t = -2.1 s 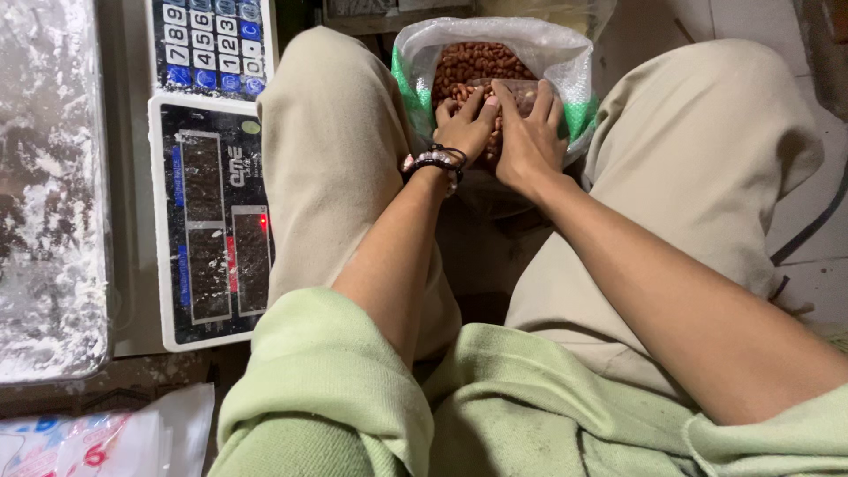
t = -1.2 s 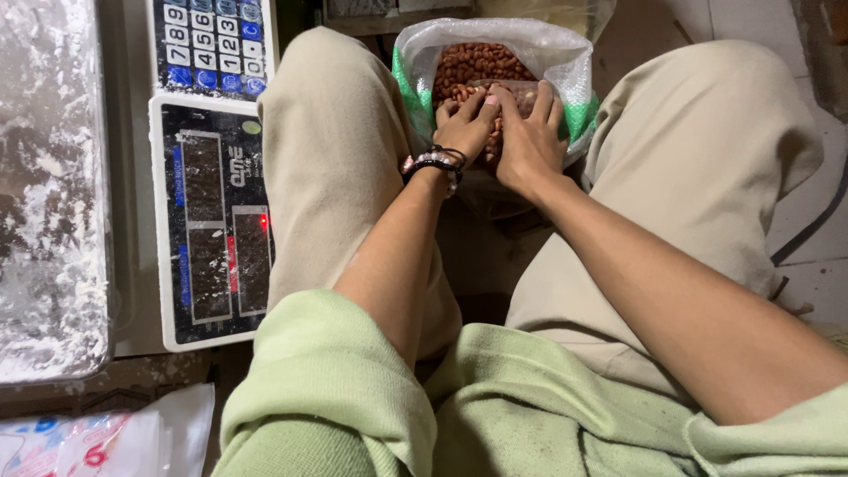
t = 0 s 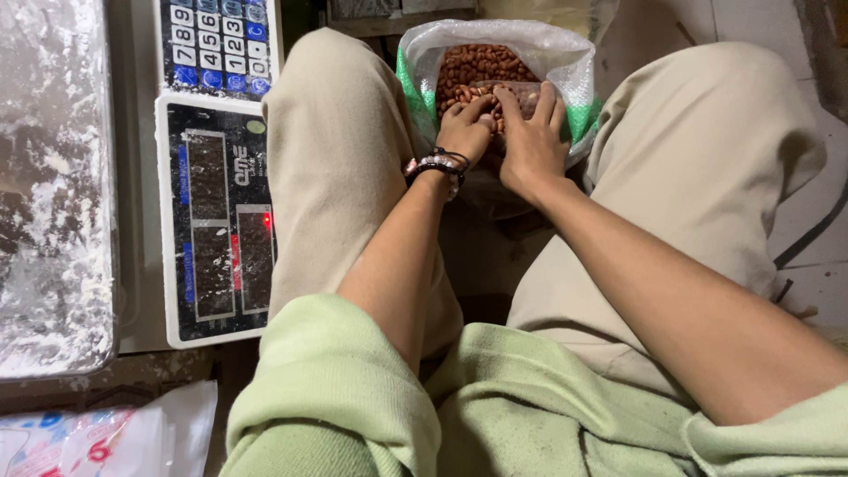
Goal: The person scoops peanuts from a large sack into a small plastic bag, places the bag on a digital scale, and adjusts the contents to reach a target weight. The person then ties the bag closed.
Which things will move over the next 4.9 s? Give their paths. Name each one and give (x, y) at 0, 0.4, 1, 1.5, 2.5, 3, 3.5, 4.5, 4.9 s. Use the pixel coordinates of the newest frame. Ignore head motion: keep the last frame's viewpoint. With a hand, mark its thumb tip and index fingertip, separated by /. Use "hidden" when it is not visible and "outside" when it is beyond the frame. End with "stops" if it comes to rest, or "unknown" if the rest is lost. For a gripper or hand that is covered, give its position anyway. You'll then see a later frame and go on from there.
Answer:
clear plastic scoop: (510, 106) (506, 107) (498, 105) (498, 103) (496, 97) (481, 108) (463, 121) stops
left hand: (489, 116)/(487, 92) (470, 106)/(464, 88) (473, 118)/(460, 88) (462, 106)/(439, 77) (476, 108)/(474, 87) (482, 100)/(480, 92) (339, 168)/(325, 128) outside outside
right hand: (518, 156)/(499, 90) (518, 152)/(499, 91) (514, 153)/(497, 90) (506, 154)/(511, 88) (499, 130)/(502, 106) (466, 119)/(467, 96) (330, 181)/(311, 171) outside outside

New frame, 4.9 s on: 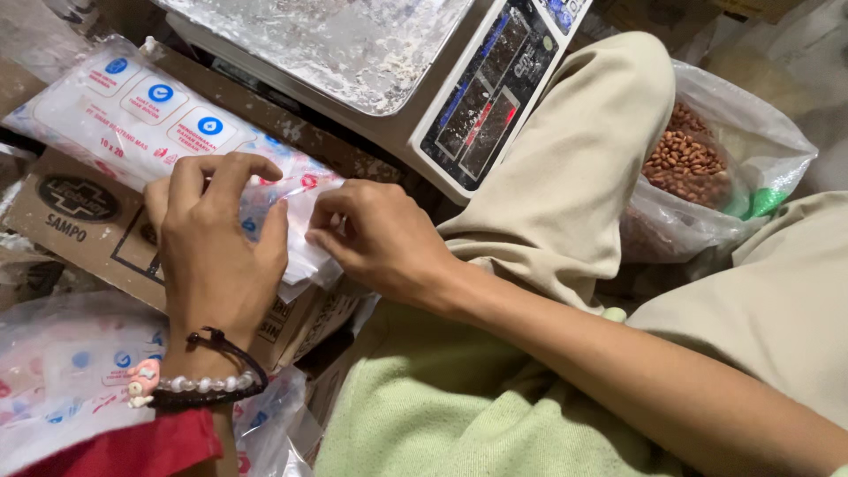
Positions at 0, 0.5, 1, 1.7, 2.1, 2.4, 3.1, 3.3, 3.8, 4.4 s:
small clear plastic bag: hidden (319, 226) (340, 201) (339, 199) (356, 190) (430, 121) (637, 116) (705, 127) (700, 175) (711, 177)
left hand: (277, 210)/(269, 173) (332, 233)/(324, 193) (315, 215)/(313, 185) (360, 209)/(348, 181) (329, 201)/(333, 185) (315, 203)/(321, 177) (505, 113)/(497, 119) (594, 115)/(584, 163) (607, 93)/(593, 109) (660, 107)/(631, 126)
right hand: (315, 237)/(319, 227) (324, 207)/(331, 225) (353, 162)/(354, 191) (358, 194)/(384, 197) (387, 203)/(434, 191) (579, 39)/(550, 58) (763, 57)/(763, 78) (818, 76)/(811, 90) (820, 131)/(796, 119) (827, 143)/(812, 152)

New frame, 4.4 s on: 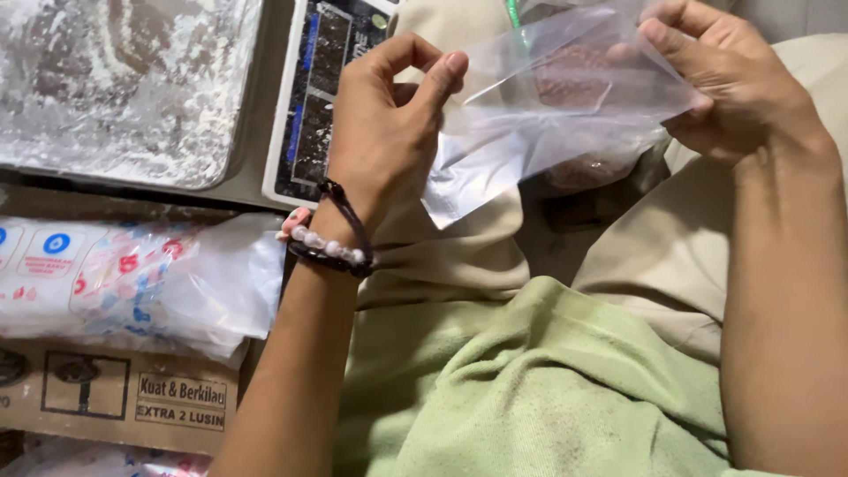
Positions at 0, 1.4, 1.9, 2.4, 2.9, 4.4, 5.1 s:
small clear plastic bag: (556, 106) (613, 55) (605, 59) (607, 81) (603, 51) (314, 87) (222, 110)
left hand: (461, 63)/(453, 90) (650, 79)/(614, 66) (610, 72)/(565, 74) (565, 73)/(566, 67) (571, 32)/(569, 31) (238, 65)/(247, 97) (123, 88)/(179, 71)
right hand: (659, 22)/(650, 36) (630, 78)/(632, 85) (596, 104)/(636, 120) (634, 78)/(664, 82) (634, 56)/(636, 57) (307, 31)/(303, 58) (226, 37)/(206, 52)

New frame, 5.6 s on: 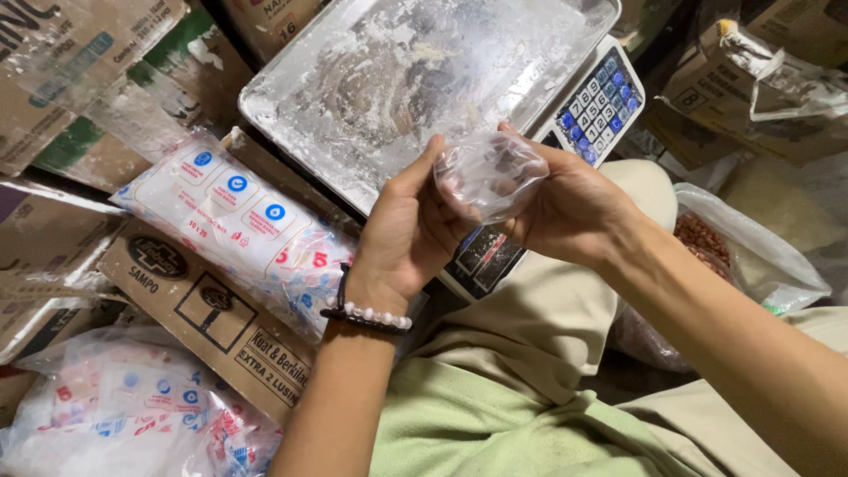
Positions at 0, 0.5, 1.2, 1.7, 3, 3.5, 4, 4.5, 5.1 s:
small clear plastic bag: (490, 178) (495, 191) (511, 182) (510, 181) (572, 164) (653, 150) (742, 179) (768, 254) (742, 267)
left hand: (432, 130)/(455, 153) (449, 140)/(491, 151) (457, 132)/(479, 158) (477, 131)/(497, 159) (556, 209)/(575, 175) (629, 211)/(674, 175) (738, 235)/(785, 205) (753, 260)/(769, 239) (729, 260)/(757, 254)
right hand: (508, 127)/(496, 149) (502, 134)/(490, 156) (555, 154)/(544, 145) (511, 195)/(516, 174) (602, 180)/(597, 169) (684, 201)/(675, 177) (765, 245)/(789, 213) (760, 272)/(775, 247) (743, 279)/(753, 263)

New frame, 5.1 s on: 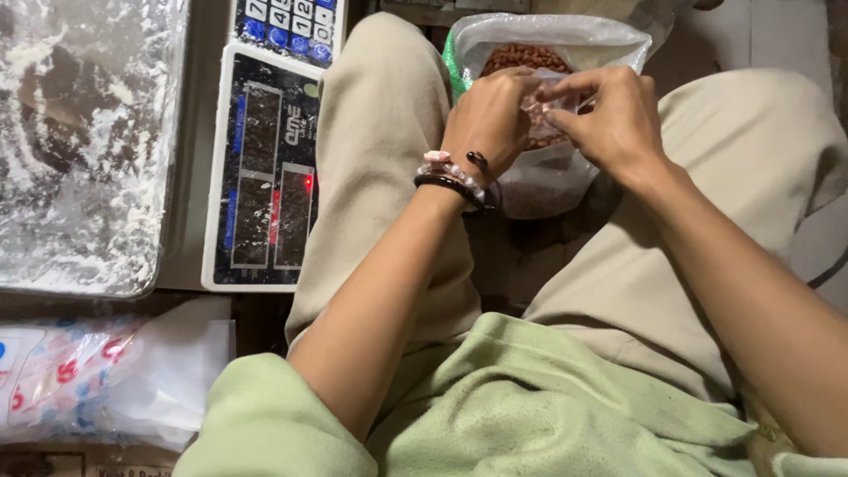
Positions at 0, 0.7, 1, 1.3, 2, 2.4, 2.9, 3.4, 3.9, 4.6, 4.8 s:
clear plastic scoop: (546, 130) (561, 121) (561, 113) (578, 106) (615, 111) (637, 93) (629, 86) (634, 81) (630, 81) (636, 72) (633, 70)
small clear plastic bag: (541, 103) (524, 72) (519, 63) (515, 66) (527, 71) (538, 73) (549, 71) (551, 77) stops
left hand: (522, 107)/(542, 83) (501, 87)/(500, 52) (485, 83)/(498, 40) (480, 83)/(492, 41) (490, 85)/(504, 52) (503, 83)/(520, 55) (532, 81)/(552, 58) (545, 94)/(558, 47) (545, 96)/(554, 55) stops
right hand: (551, 113)/(552, 90) (549, 106)/(593, 89) (584, 105)/(587, 75) (630, 80)/(615, 68) (702, 72)/(662, 78) (729, 59)/(687, 60) (712, 49)/(680, 44) (716, 40)/(697, 37) (693, 38)/(692, 35) (700, 25)/(702, 19) (696, 21)/(698, 21)

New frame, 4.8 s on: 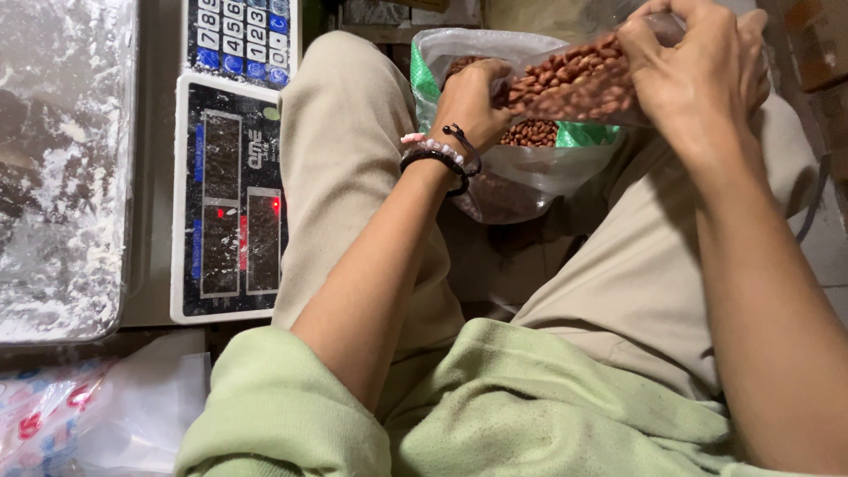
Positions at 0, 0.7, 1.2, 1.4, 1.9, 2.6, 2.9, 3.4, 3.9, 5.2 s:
small clear plastic bag: (501, 90) (499, 91) (496, 91) (496, 90) (495, 88) (497, 88) (496, 87) (492, 92) (502, 99) (512, 103)
left hand: (504, 107)/(505, 69) (497, 105)/(505, 70) (500, 104)/(500, 65) (497, 106)/(500, 68) (492, 105)/(499, 69) (489, 99)/(498, 69) (477, 93)/(484, 61) (474, 89)/(480, 64) (487, 97)/(485, 73) (492, 84)/(498, 74)
right hand: (635, 30)/(637, 29) (636, 33)/(642, 15) (627, 33)/outside (631, 33)/outside (625, 31)/outside (655, 21)/outside (619, 55)/(641, 21) (506, 79)/(511, 89) (523, 78)/(522, 86) (532, 95)/(517, 71)

